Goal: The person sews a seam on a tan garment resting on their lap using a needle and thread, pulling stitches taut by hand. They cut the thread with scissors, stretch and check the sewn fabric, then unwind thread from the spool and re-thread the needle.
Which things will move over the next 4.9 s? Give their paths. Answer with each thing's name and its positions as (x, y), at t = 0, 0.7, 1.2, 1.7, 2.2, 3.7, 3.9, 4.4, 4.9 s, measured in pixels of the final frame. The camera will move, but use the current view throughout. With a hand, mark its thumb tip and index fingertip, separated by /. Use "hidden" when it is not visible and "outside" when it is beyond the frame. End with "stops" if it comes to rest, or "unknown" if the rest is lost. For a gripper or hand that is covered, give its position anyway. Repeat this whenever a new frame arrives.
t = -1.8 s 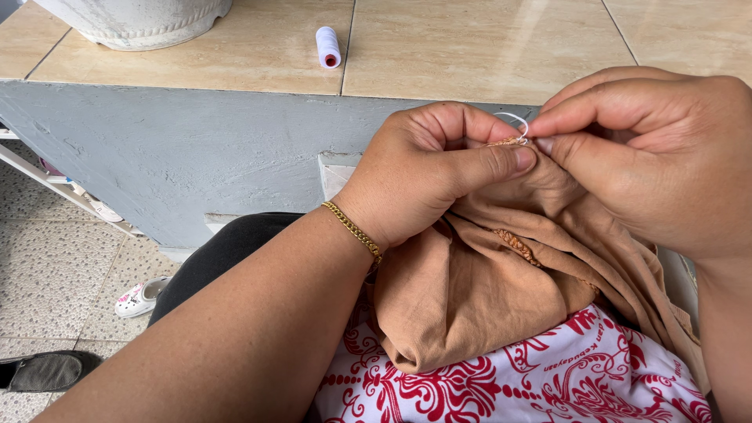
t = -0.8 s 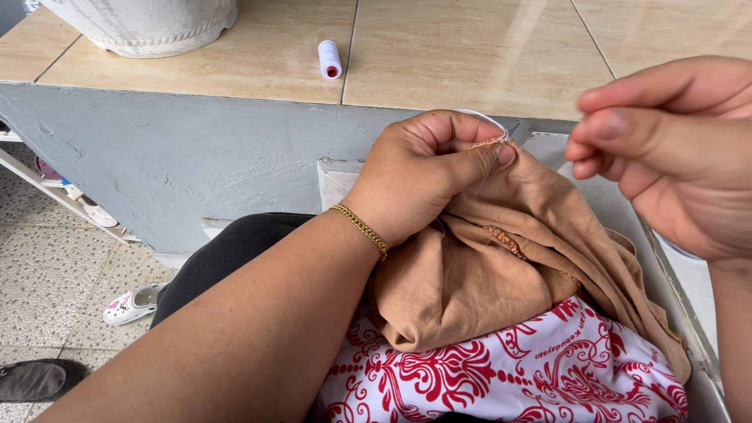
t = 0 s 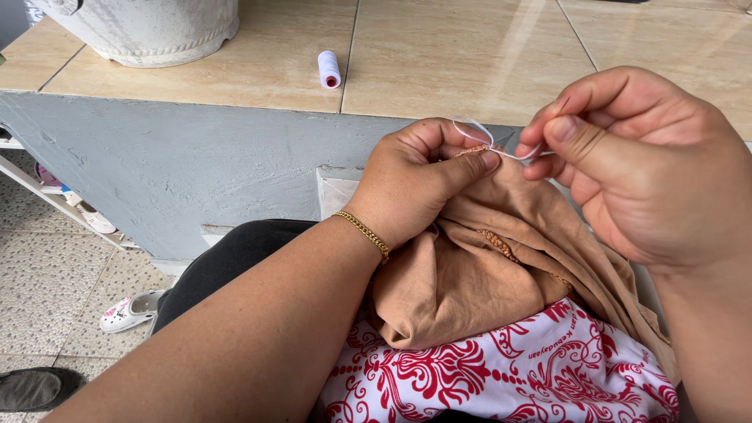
needle with white thread: (529, 153) (504, 156) (515, 158) (504, 154) (516, 104) (525, 185) (524, 184) (523, 180) (540, 156)
left hand: (491, 157)/(489, 151) (486, 160)/(486, 150) (488, 157)/(488, 148) (487, 159)/(488, 156) (489, 165)/(491, 161) (488, 170)/(487, 168) (491, 168)/(487, 164) (487, 164)/(484, 160) (486, 162)/(480, 160)
right hand: (560, 125)/(556, 115) (524, 152)/(513, 121) (537, 144)/(524, 112) (520, 141)/(501, 107) (538, 100)/(500, 92) (636, 18)/(623, 25) (587, 85)/(560, 85) (523, 216)/(512, 193) (562, 176)/(548, 179)

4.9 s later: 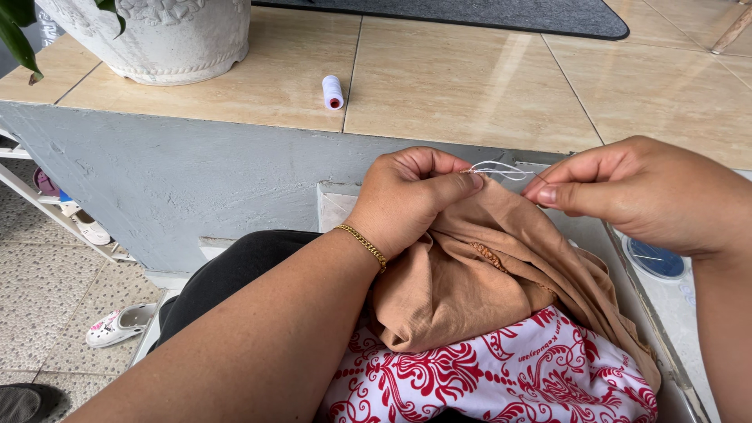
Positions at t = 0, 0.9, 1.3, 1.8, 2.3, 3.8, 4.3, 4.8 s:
tan garment: (493, 266) (493, 269) (493, 271) (494, 274) (492, 275) (535, 301) (535, 287) (529, 291)
needle with white thread: (526, 175) (555, 113) (563, 131) (605, 114) (612, 115) (552, 179) (533, 162) (531, 132)
black and pink scissors: hidden hidden hidden hidden hidden (704, 280) (732, 296) outside
left hand: (477, 179)/(471, 178) (488, 197)/(483, 200) (489, 203)/(485, 207) (487, 213)/(480, 215) (487, 232)/(479, 233) (548, 160)/(556, 172) (531, 140)/(541, 150) (531, 116)/(544, 128)
right hand: (547, 194)/(535, 197) (597, 70)/(586, 87) (644, 38)/(633, 71) (706, 13)/(680, 55) (700, 11)/(681, 53) (729, 304)/(709, 274) outside outside

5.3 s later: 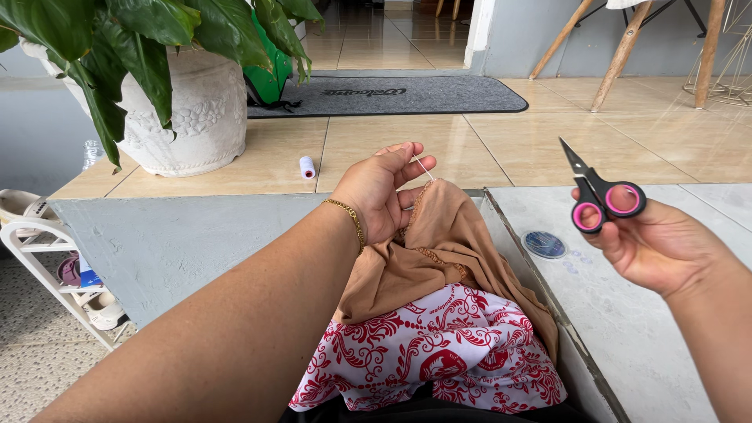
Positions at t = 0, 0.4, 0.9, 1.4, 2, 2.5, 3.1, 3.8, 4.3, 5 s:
tan garment: (437, 253) (439, 254) (415, 273) (413, 278) (408, 286) (428, 266) stops
needle with white thread: (421, 165) (416, 167) (411, 178) (407, 178) (409, 180) (401, 194) (372, 186) (402, 161) (419, 144) hidden
black and pink scissors: (593, 188) (494, 214) (462, 234) (460, 234) (453, 220) (451, 218) (586, 251) hidden hidden hidden
left hand: (408, 146)/(420, 150) (399, 147)/(412, 152) (393, 161)/(406, 166) (389, 161)/(404, 167) (395, 162)/(408, 169) (395, 166)/(408, 170) (372, 159)/(381, 162) (405, 150)/(411, 159) (367, 129)/(376, 137) (380, 216)/(387, 197)
right hand: (616, 188)/(586, 196) (526, 218)/(494, 225) (482, 241)/(456, 249) (513, 225)/(444, 262) (496, 196)/(430, 242) (486, 196)/(431, 238) (563, 269)/(588, 250) (448, 172)/(431, 162) (441, 160)/(431, 167) (551, 219)/(557, 222)

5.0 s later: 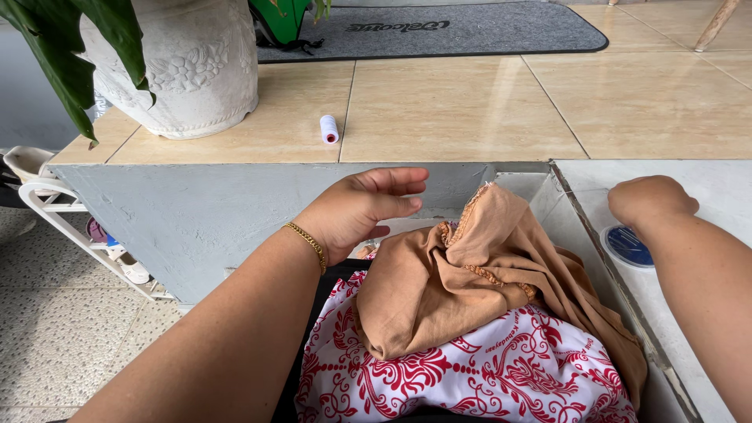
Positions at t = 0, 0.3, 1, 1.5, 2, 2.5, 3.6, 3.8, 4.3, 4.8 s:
tan garment: (476, 270) (476, 270) (487, 222) (440, 221) (416, 184) (318, 118) (255, 141) (303, 195) (332, 163) (341, 188)
left hand: (418, 206)/(426, 179) (373, 249)/(407, 201) (423, 307)/(434, 224) (389, 206)/(403, 195) (277, 179)/(295, 168) (388, 214)/(318, 138) (290, 147)/(309, 140) (325, 152)/(340, 144) (295, 89)/(279, 96) (280, 106)/(324, 118)
right hand: (622, 200)/(628, 203) (550, 181)/(544, 173) (525, 119)/(509, 103) (459, 242)/(444, 213) (487, 174)/(472, 156) (340, 93)/(300, 33) (408, 166)/(406, 155) (383, 176)/(360, 138) (399, 100)/(381, 117) (424, 175)/(419, 152)

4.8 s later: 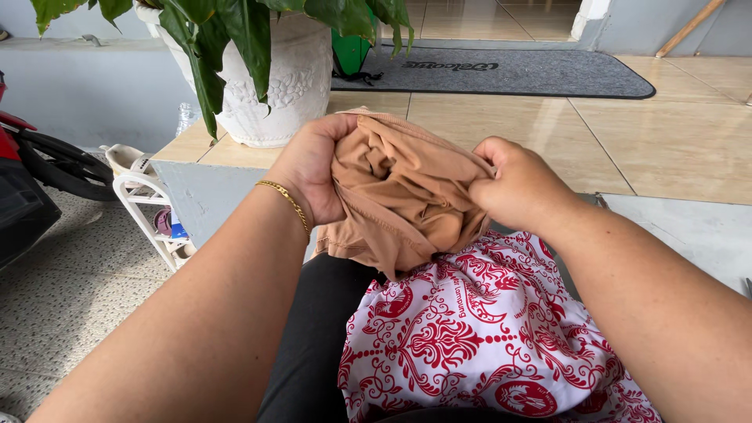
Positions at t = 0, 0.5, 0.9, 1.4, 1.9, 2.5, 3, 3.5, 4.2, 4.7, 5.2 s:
tan garment: (402, 190) (379, 194) (387, 190) (421, 191) (422, 185) (425, 192) (428, 189) (435, 196) stops
left hand: (364, 118)/(397, 129) (387, 130)/(405, 152) (370, 104)/(415, 134) (386, 154)/(423, 146) (392, 124)/(409, 136) (382, 124)/(419, 141) (415, 149)/(438, 154) (437, 166)/(456, 170) (421, 163)/(443, 178) (413, 192)/(430, 182) (394, 166)/(434, 182)
right hand: (474, 186)/(469, 167) (452, 168)/(443, 174) (439, 175)/(422, 175) (472, 155)/(414, 183) (469, 115)/(417, 131) (469, 151)/(404, 169) (475, 126)/(421, 145) (467, 122)/(438, 130) (474, 123)/(428, 140) stops

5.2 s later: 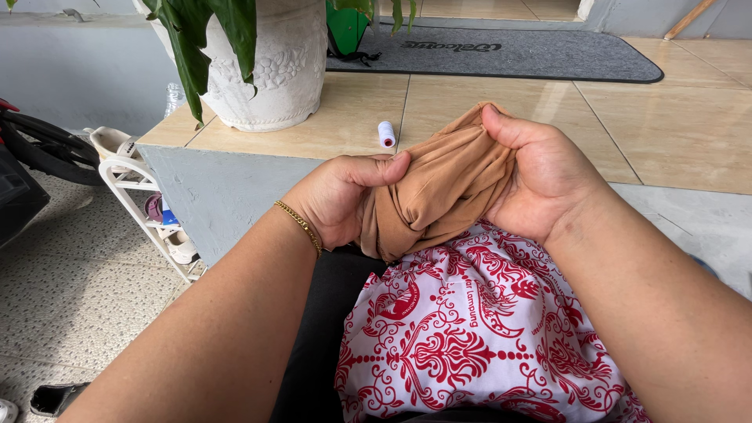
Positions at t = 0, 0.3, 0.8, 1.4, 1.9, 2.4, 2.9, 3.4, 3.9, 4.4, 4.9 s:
tan garment: (441, 186) (440, 188) (441, 187) (450, 185) (459, 174) (431, 183) (420, 163) (400, 135) (339, 165) (407, 166) (429, 185)
left hand: (404, 151)/(445, 169) (400, 143)/(435, 160) (406, 161)/(430, 163) (386, 191)/(399, 160) (428, 221)/(409, 163) (372, 164)/(358, 162) (411, 225)/(363, 138) (337, 114)/(362, 113) (322, 67)/(381, 48) (305, 142)/(338, 133) (380, 158)/(381, 154)
right hand: (487, 105)/(437, 121) (488, 110)/(432, 133) (477, 124)/(450, 125) (522, 150)/(504, 139) (513, 134)/(514, 115) (512, 139)/(481, 129) (449, 135)/(435, 105) (493, 118)/(484, 100) (432, 160)/(430, 141) (518, 125)/(488, 109) (512, 123)/(471, 114)

